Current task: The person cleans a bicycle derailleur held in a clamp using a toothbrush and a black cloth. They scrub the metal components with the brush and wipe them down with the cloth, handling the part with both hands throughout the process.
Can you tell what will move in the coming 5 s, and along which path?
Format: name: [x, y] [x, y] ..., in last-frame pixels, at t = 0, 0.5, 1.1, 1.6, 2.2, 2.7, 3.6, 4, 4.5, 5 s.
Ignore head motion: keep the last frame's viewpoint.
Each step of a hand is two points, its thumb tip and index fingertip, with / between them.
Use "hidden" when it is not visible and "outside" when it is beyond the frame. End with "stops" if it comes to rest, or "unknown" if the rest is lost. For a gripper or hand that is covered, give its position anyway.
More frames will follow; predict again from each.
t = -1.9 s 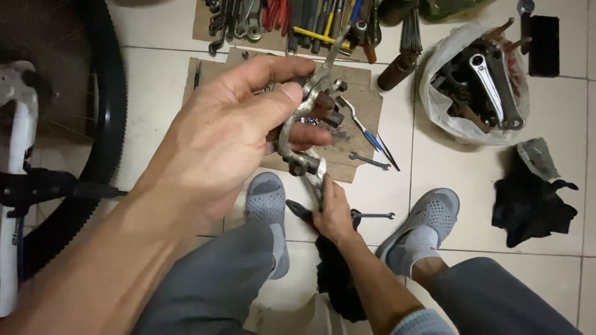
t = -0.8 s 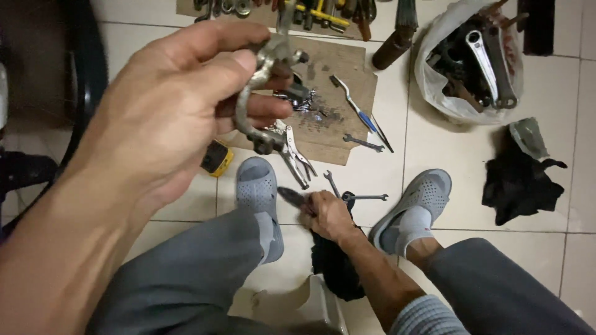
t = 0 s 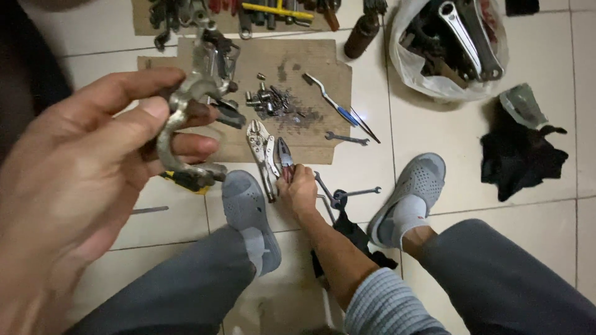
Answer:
metal bicycle brake caliper: [191, 104] [252, 119] [273, 142] [281, 132] [267, 126] [261, 128] [281, 126] [299, 123] [422, 210] [435, 220]
red-handled pliers: [286, 163] [295, 183] stops
dark open-end wrench: [323, 185] [321, 182] [312, 155] stops
slim silver wrench: [360, 193] [360, 193] [360, 193] hidden hidden [357, 164] [312, 135] hidden hidden hidden
offset ring wrench: [327, 207] [322, 192] [318, 192] [312, 179] stops
black wiping cloth: [346, 247] [346, 247] [346, 247] [346, 247] [335, 219] [335, 225] [329, 234] [343, 169] [441, 287] [445, 318]
left hand: [161, 104]/[183, 82] [232, 116]/[259, 91] [263, 132]/[266, 122] [274, 124]/[279, 118] [257, 118]/[265, 110] [252, 119]/[262, 113] [265, 123]/[276, 114] [285, 125]/[296, 102] [397, 274]/[421, 204] [410, 292]/[437, 195]
right hand: [281, 179]/[292, 174] [338, 193]/[334, 190] [311, 166]/[316, 163] [369, 195]/[359, 184] [347, 145]/[348, 145] [367, 199]/[375, 194] [321, 212]/[320, 203] [378, 150]/[378, 138] [435, 226]/[440, 208] [445, 266]/[453, 190]

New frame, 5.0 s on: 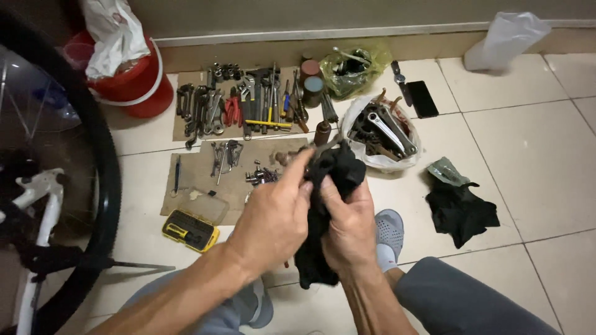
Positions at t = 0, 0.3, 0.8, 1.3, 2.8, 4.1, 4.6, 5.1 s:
metal bicycle brake caliper: [312, 156] [311, 161] [316, 157] [336, 157] [316, 171] [308, 190] [306, 188] [298, 195]
black wiping cloth: [326, 200] [326, 193] [331, 212] [342, 198] [383, 207] [345, 228] [351, 224] [340, 223]
left hand: [308, 188]/[315, 150] [308, 193]/[312, 153] [298, 171]/[304, 156] [326, 183]/[330, 174] [333, 176]/[292, 115] [316, 187]/[311, 156] [336, 186]/[319, 156] [332, 177]/[316, 153]
right hand: [324, 180]/[330, 157] [323, 172]/[323, 158] [344, 171]/[341, 158] [351, 166]/[341, 171] [401, 191]/[403, 185] [336, 205]/[344, 186] [343, 193]/[346, 180] [344, 181]/[345, 169]

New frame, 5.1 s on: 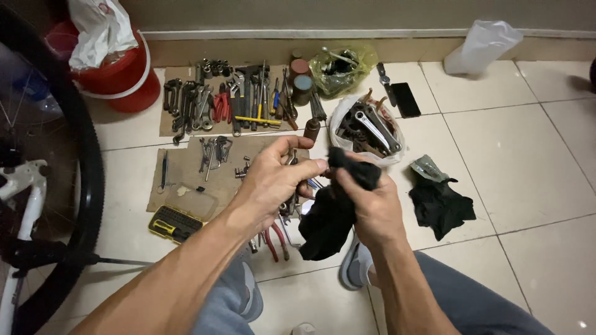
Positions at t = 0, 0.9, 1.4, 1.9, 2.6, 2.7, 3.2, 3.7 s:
metal bicycle brake caliper: [292, 181] [300, 186] [280, 180] [263, 178] [262, 184] [268, 182] stops
slim silver wrench: hidden hidden hidden [287, 191] [282, 167] [283, 166] [266, 142] [270, 143]
black wiping cloth: [333, 207] [336, 200] [357, 205] [365, 221] [351, 188] stops
left hand: [326, 164]/[310, 143] [315, 174]/[312, 148] [293, 159]/[293, 141] [277, 168]/[271, 155] [270, 176]/[261, 166] [275, 177]/[266, 168] [278, 178]/[265, 164] [282, 183]/[268, 164]
right hand: [337, 169]/[338, 159] [333, 164]/[336, 160] [343, 175]/[336, 164] [372, 216]/[370, 204] [307, 207]/[311, 202] [306, 211]/[312, 202] [300, 195]/[294, 195] [299, 195]/[294, 190]

